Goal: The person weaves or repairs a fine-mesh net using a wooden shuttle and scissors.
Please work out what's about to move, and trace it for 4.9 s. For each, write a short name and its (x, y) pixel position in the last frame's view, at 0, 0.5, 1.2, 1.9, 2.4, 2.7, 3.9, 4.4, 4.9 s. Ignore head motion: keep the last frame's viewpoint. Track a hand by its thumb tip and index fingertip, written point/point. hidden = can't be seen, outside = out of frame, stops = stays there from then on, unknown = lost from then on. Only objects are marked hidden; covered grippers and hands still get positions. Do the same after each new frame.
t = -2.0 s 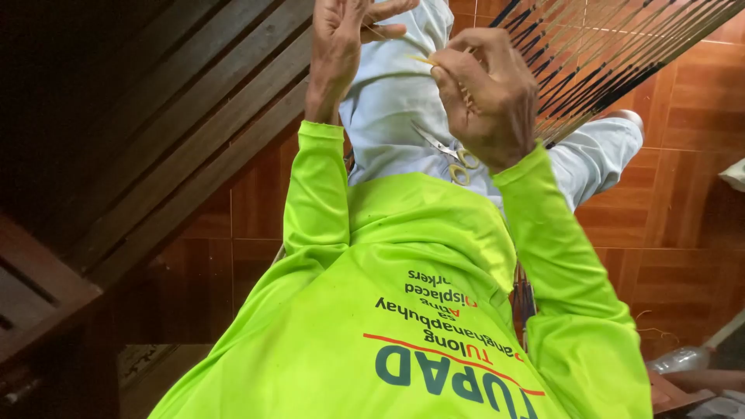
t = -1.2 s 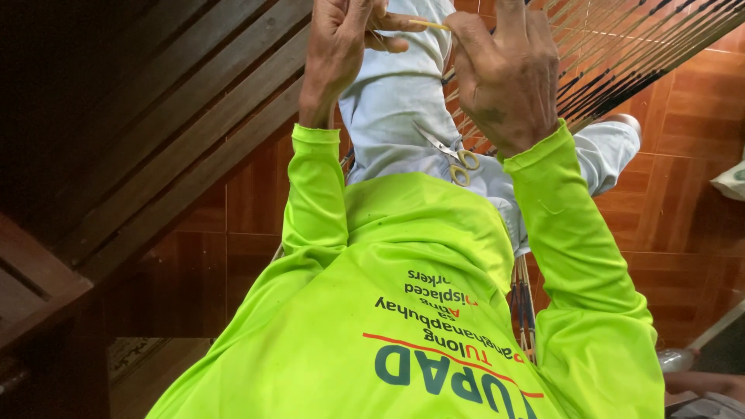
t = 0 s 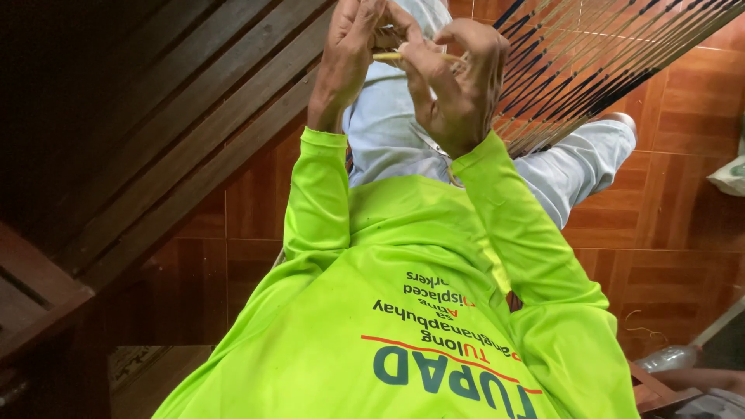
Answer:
wooden netting shuttle: (396, 56) (395, 72) (372, 142) (366, 135) (396, 117) (439, 67) (436, 23) (452, 22) (436, 23)
left hand: outside/(404, 24) outside/(423, 37) (377, 1)/outside (431, 39)/(377, 17) (390, 1)/(375, 15) outside/(380, 18) outside/(394, 16) stops
right hand: (406, 54)/(410, 47) (383, 68)/(383, 75) (380, 149)/(380, 137) (374, 142)/(371, 132) (406, 115)/(408, 111) (447, 59)/(456, 63) (457, 26)/(456, 29) (470, 24)/(471, 28) (454, 27)/(456, 28)

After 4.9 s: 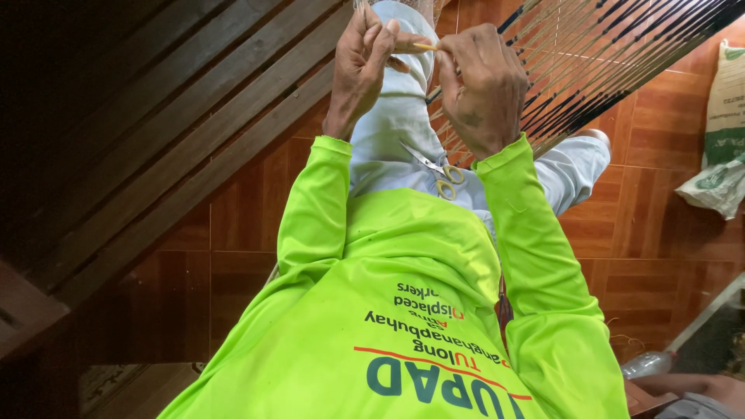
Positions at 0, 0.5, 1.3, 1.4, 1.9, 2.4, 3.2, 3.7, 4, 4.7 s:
wooden netting shuttle: (426, 47) (416, 76) (501, 132) (510, 134) (466, 135) (444, 111) (417, 108) (478, 78) (478, 60) (453, 57)
fine-mesh net: (368, 5) (368, 5) (367, 14) (367, 15) (371, 9) (368, 12) (368, 11) outside outside outside
left hand: (395, 24)/(385, 40) (391, 52)/(377, 46) (396, 50)/(378, 64) (397, 50)/(386, 64) (403, 49)/(414, 61) (404, 58)/(387, 71) (404, 55)/(386, 68) (416, 45)/(382, 61) (426, 49)/(391, 68) (423, 60)/(382, 73)
right hand: (443, 51)/(445, 52) (410, 74)/(413, 48) (524, 133)/(501, 115) (537, 134)/(510, 119) (485, 103)/(461, 97) (437, 118)/(418, 109) (423, 121)/(415, 107) (457, 74)/(461, 58) (451, 59)/(448, 50) (431, 60)/(437, 52)

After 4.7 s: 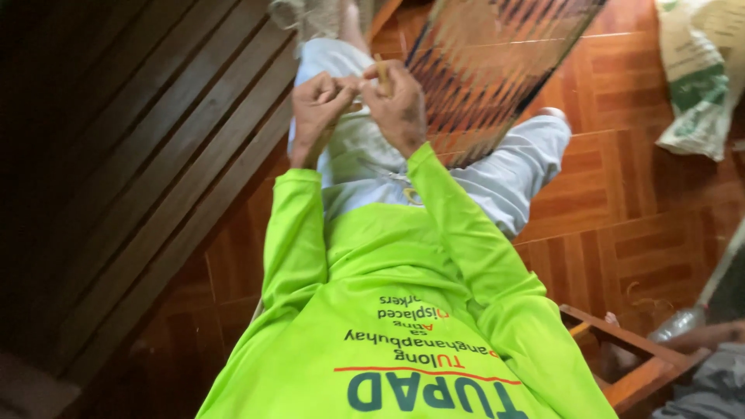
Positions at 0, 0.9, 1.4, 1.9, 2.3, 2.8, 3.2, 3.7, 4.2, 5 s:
wooden netting shuttle: (383, 77) (396, 78) (404, 82) (304, 205) (278, 230) (277, 232) (340, 151) (353, 86) (344, 76) (344, 81)
fine-mesh net: (324, 17) (311, 32) (304, 23) (294, 24) (287, 22) (291, 25) (290, 25) (298, 27) (301, 30) (303, 33)
left hand: (356, 86)/(322, 105) (319, 74)/(323, 97) (312, 70)/(329, 91) (315, 77)/(310, 106) (326, 89)/(299, 102) (340, 85)/(303, 98) (309, 74)/(312, 97) (318, 80)/(315, 105) (322, 84)/(313, 108) (328, 84)/(323, 107)
right hand: (364, 84)/(367, 76) (382, 83)/(377, 84) (392, 85)/(377, 78) (318, 209)/(295, 206) (287, 236)/(271, 230) (284, 238)/(261, 230) (360, 157)/(346, 150) (368, 88)/(362, 82) (363, 74)/(364, 74) (362, 76)/(361, 75)

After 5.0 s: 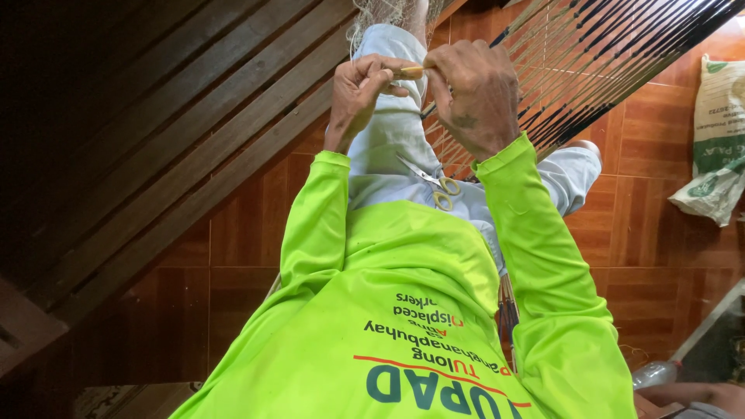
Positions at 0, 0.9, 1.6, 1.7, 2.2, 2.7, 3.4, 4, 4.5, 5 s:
wooden netting shuttle: (412, 71) (415, 79) (410, 130) (420, 150) (465, 116) (439, 127) (433, 150) (417, 161) (397, 180) (401, 177)
left hand: (393, 70)/(381, 92) (378, 67)/(397, 79) (387, 50)/(397, 71) (384, 49)/(393, 72) (394, 59)/(375, 85) (389, 65)/(373, 87) (412, 67)/(374, 85) (403, 60)/(377, 86) (414, 69)/(381, 83) (421, 83)/(386, 87)
right hand: (431, 70)/(432, 68) (397, 87)/(420, 46) (392, 144)/(391, 150) (418, 172)/(419, 159) (460, 120)/(454, 119) (435, 134)/(433, 134) (422, 147)/(422, 142) (411, 157)/(407, 151) (382, 186)/(385, 182) (419, 173)/(421, 164)

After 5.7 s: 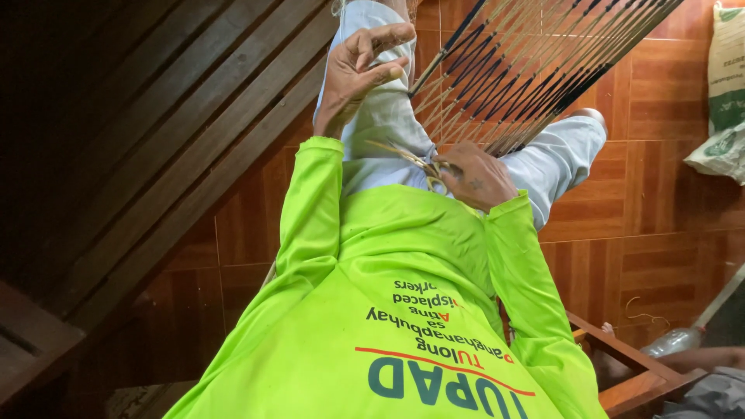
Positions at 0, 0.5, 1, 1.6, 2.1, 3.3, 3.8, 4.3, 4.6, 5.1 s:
wooden netting shuttle: (398, 151) (398, 151) (398, 151) (398, 151) (398, 151) (398, 151) (398, 151) (398, 151) (398, 151) (414, 144)
yellow-handled scissors: (427, 168) (423, 163) (450, 182) (456, 110) (432, 90) (427, 86) (436, 100) (435, 119) (425, 129) (414, 121)
fine-mesh net: (340, 7) (339, 7) (337, 8) (345, 6) (340, 9) (338, 10) (336, 10) (329, 18) (329, 17) outside
left hand: (401, 68)/(361, 69) (398, 67)/(360, 69) (394, 66)/(359, 70) (398, 71)/(362, 70) (398, 72)/(361, 70) (398, 75)/(362, 71) (395, 75)/(360, 73) (355, 37)/(349, 63) (356, 39)/(349, 62) (326, 23)/(352, 34)
right hand: (441, 172)/(432, 161) (436, 184)/(429, 161) (452, 198)/(451, 151) (460, 137)/(478, 107) (438, 115)/(459, 87) (434, 106)/(451, 80) (444, 114)/(455, 99) (444, 138)/(457, 122) (433, 151)/(437, 134) (420, 145)/(417, 141)

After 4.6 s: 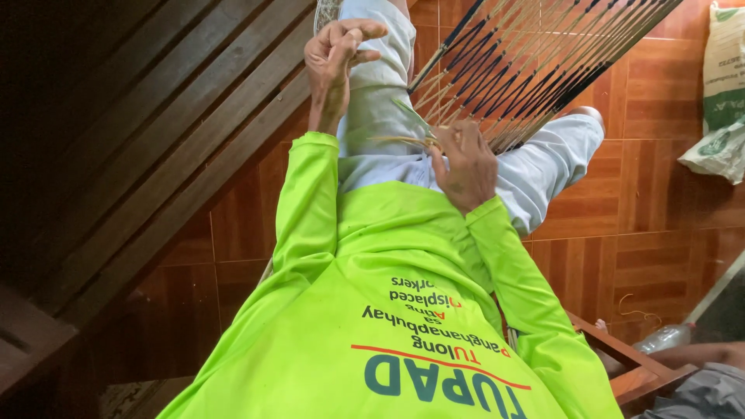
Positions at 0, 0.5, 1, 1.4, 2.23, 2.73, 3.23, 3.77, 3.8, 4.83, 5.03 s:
wooden netting shuttle: (402, 140) (413, 141) (447, 61) (488, 82) (566, 122) (559, 109) (553, 114) (553, 113) (553, 114) hidden hidden
fine-mesh net: (328, 12) outside outside outside outside outside outside outside outside outside outside
left hand: (355, 34)/(348, 57) (325, 18)/(351, 29) (389, 48)/(400, 57) (337, 35)/(360, 49) (221, 6)/(249, 4) (192, 11)/(219, 3) (221, 10)/(250, 8) (232, 13)/(267, 12) (233, 13)/(269, 13) (496, 59)/(520, 71) (571, 106)/(592, 115)
right hand: (432, 149)/(435, 132) (419, 143)/(416, 138) (470, 48)/(421, 84) (506, 74)/(496, 82) (535, 108)/(543, 99) (513, 102)/(518, 94) stops

